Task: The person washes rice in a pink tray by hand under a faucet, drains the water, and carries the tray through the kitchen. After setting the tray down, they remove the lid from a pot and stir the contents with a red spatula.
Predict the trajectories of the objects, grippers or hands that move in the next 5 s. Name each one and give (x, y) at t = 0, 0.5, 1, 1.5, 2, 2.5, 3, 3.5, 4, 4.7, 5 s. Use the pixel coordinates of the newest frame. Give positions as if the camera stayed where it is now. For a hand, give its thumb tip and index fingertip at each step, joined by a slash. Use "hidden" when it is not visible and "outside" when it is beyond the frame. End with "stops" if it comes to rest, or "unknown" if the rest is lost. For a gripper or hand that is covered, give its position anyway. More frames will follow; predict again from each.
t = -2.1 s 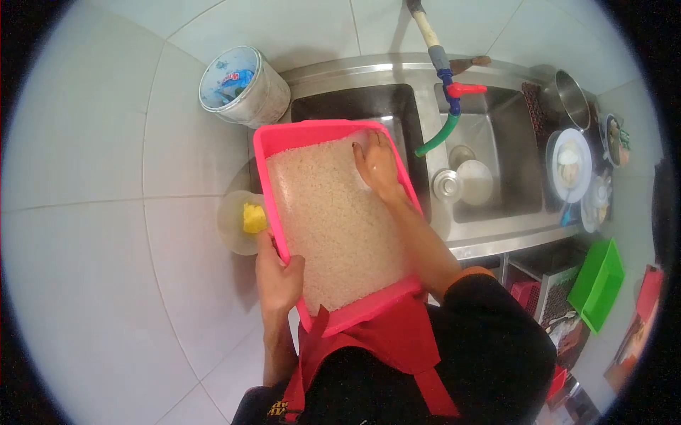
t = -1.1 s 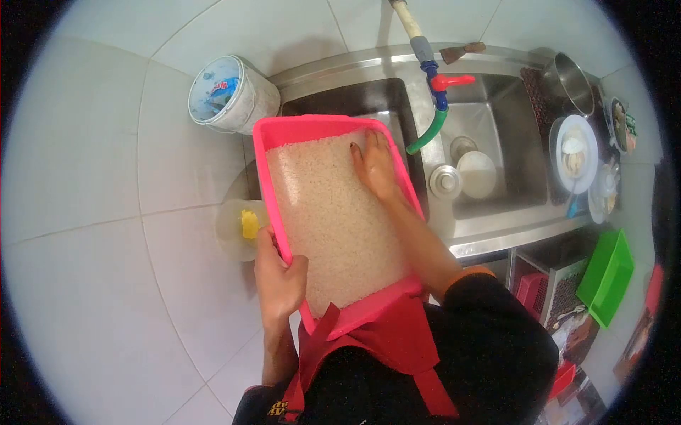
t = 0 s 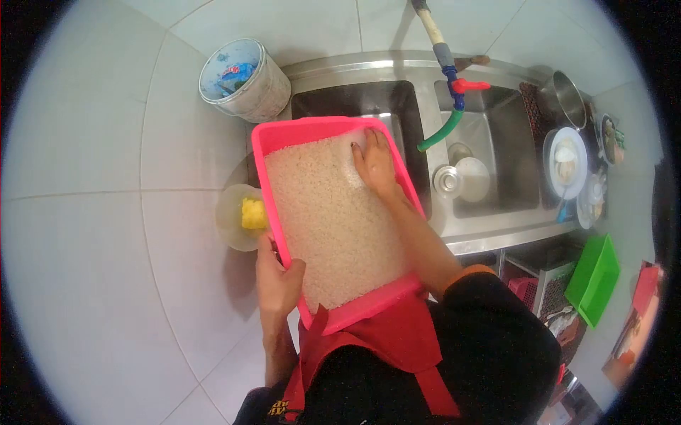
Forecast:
pink plastic tray of rice: (337, 220) (346, 215) (351, 215) (346, 214) (340, 221) (349, 217) (354, 216) (351, 217) (342, 228) (349, 226) (351, 225)
left hand: (293, 257)/(284, 230) (306, 256)/(295, 228) (311, 254)/(302, 225) (302, 256)/(296, 226) (294, 262)/(286, 237) (305, 259)/(298, 236) (315, 258)/(307, 237) (309, 260)/(302, 238) (300, 275)/(290, 248) (315, 275)/(301, 246) (317, 273)/(304, 243)
right hand: (356, 142)/(368, 126) (362, 141)/(373, 126) (364, 140)/(376, 126) (362, 141)/(374, 126) (359, 143)/(374, 127) (364, 144)/(379, 128) (368, 145)/(383, 128) (365, 145)/(380, 128) (356, 150)/(370, 132) (363, 150)/(376, 133) (365, 149)/(378, 133)

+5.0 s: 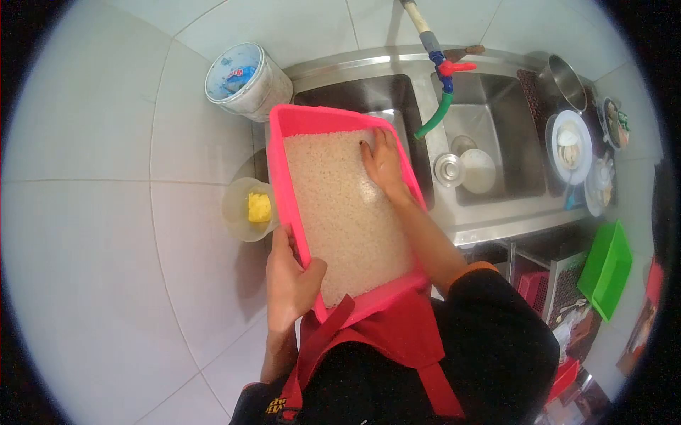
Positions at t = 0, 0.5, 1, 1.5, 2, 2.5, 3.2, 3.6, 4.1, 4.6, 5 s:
pink plastic tray of rice: (350, 211) (351, 209) (351, 207) (347, 206) (345, 206) (352, 202) (353, 200) (350, 201) (343, 204) (348, 200) (351, 197)
left hand: (313, 255)/(301, 226) (315, 253)/(303, 223) (317, 251)/(303, 222) (308, 250)/(298, 219) (303, 249)/(292, 220) (318, 243)/(305, 216) (318, 244)/(309, 212) (316, 245)/(303, 215) (302, 248)/(290, 218) (308, 247)/(301, 213) (318, 240)/(305, 214)

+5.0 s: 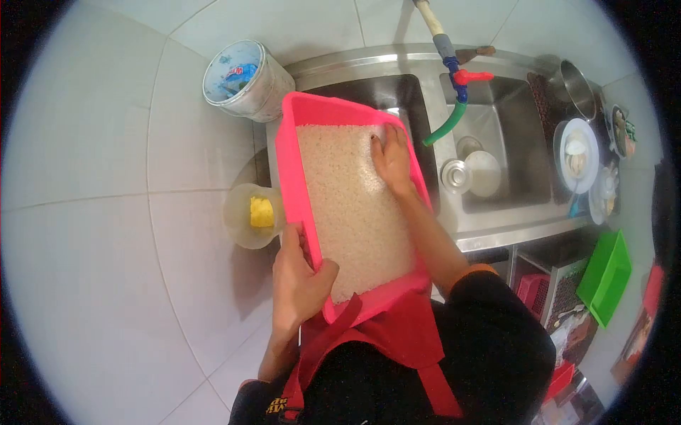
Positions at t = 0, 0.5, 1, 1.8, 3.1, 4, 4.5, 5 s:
pink plastic tray of rice: (358, 206) (359, 206) (354, 208) (346, 214) (362, 207) (347, 219) (356, 213) (365, 207)
left hand: (325, 256)/(311, 228) (331, 255)/(316, 225) (319, 258)/(305, 226) (307, 265)/(295, 239) (338, 260)/(324, 231) (309, 275)/(298, 248) (329, 272)/(312, 247) (350, 267)/(328, 241)

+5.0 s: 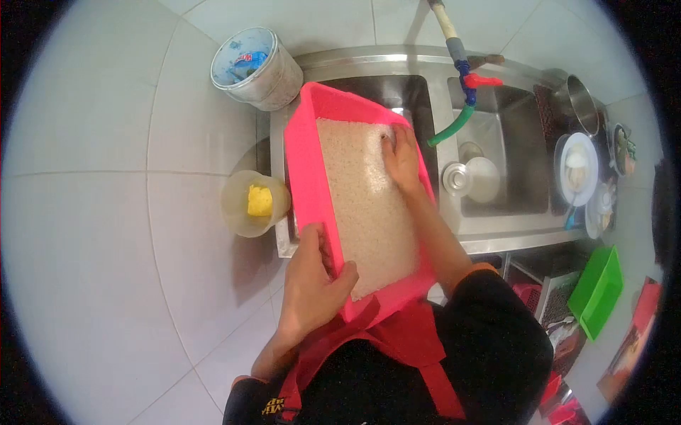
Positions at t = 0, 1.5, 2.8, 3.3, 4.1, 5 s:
pink plastic tray of rice: (367, 202) (347, 215) (366, 202) (375, 195) (360, 200) (370, 203)
left hand: (350, 259)/(329, 232) (307, 271)/(299, 245) (347, 259)/(331, 233) (364, 248)/(346, 219) (328, 256)/(315, 226) (349, 264)/(336, 230)
right hand: (386, 135)/(395, 122) (369, 135)/(378, 122) (384, 133)/(392, 121) (392, 131)/(400, 121) (382, 131)/(393, 118) (390, 137)/(401, 124)

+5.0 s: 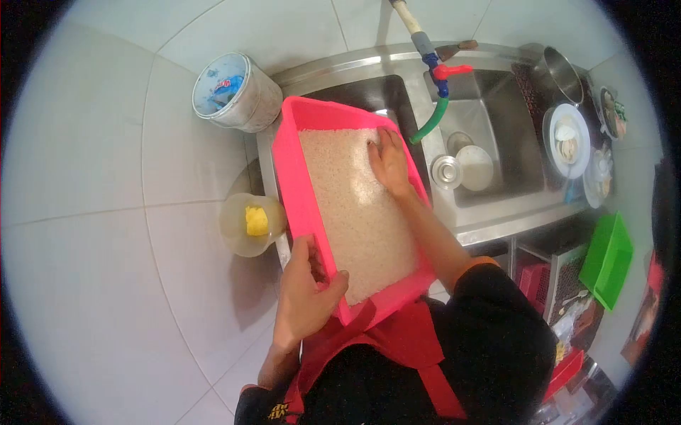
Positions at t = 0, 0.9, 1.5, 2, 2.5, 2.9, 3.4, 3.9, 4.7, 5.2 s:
pink plastic tray of rice: (359, 209) (348, 217) (354, 253) (362, 269) (358, 242) (359, 246) (363, 250) (357, 246) (365, 280) (409, 349)
left hand: (341, 271)/(325, 240) (315, 279)/(303, 255) (317, 297)/(312, 279) (310, 285)/(306, 258) (306, 283)/(306, 258) (315, 284)/(316, 260) (322, 278)/(325, 257) (314, 268)/(318, 249) (308, 263)/(314, 249) (367, 316)/(376, 311)
right hand: (372, 141)/(382, 126) (364, 141)/(372, 122) (408, 197)/(427, 181) (430, 308)/(448, 292) outside outside (472, 316)/(498, 297) (450, 251)/(438, 248) (401, 309)/(410, 297) (421, 376)/(428, 370)

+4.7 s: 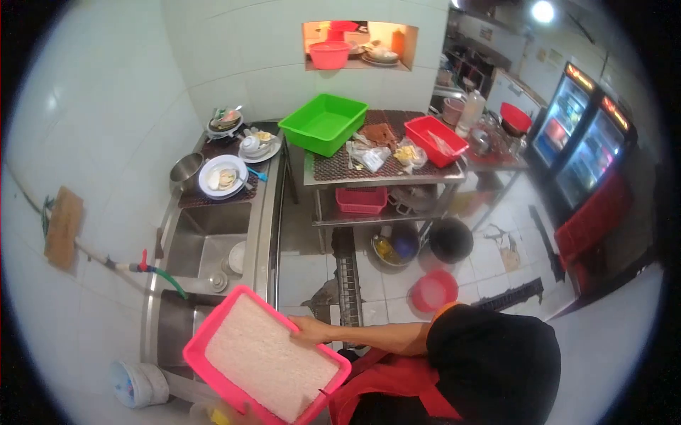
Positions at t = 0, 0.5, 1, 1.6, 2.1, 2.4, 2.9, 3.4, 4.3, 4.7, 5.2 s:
pink plastic tray of rice: (267, 357) (350, 325) (477, 270) (536, 245) (568, 215) (573, 204) (567, 172) (560, 143) (525, 99) (507, 86) (484, 69)
left hand: (252, 396)/(241, 388) (306, 362)/(301, 354) (438, 273)/(436, 268) (519, 226)/(515, 226) (559, 199)/(555, 199) (565, 189)/(560, 190) (558, 163)/(555, 164) (552, 135)/(550, 136) (519, 95)/(517, 96) (501, 83)/(499, 84) (480, 68)/(477, 69)
right hand: (291, 332)/(287, 324) (390, 307)/(385, 301) (503, 275)/(503, 267) (550, 268)/(550, 266) (579, 236)/(578, 235) (584, 221)/(583, 220) (578, 183)/(577, 181) (570, 153)/(569, 152) (534, 106)/(533, 105) (515, 91)/(514, 90) (491, 72)/(492, 73)

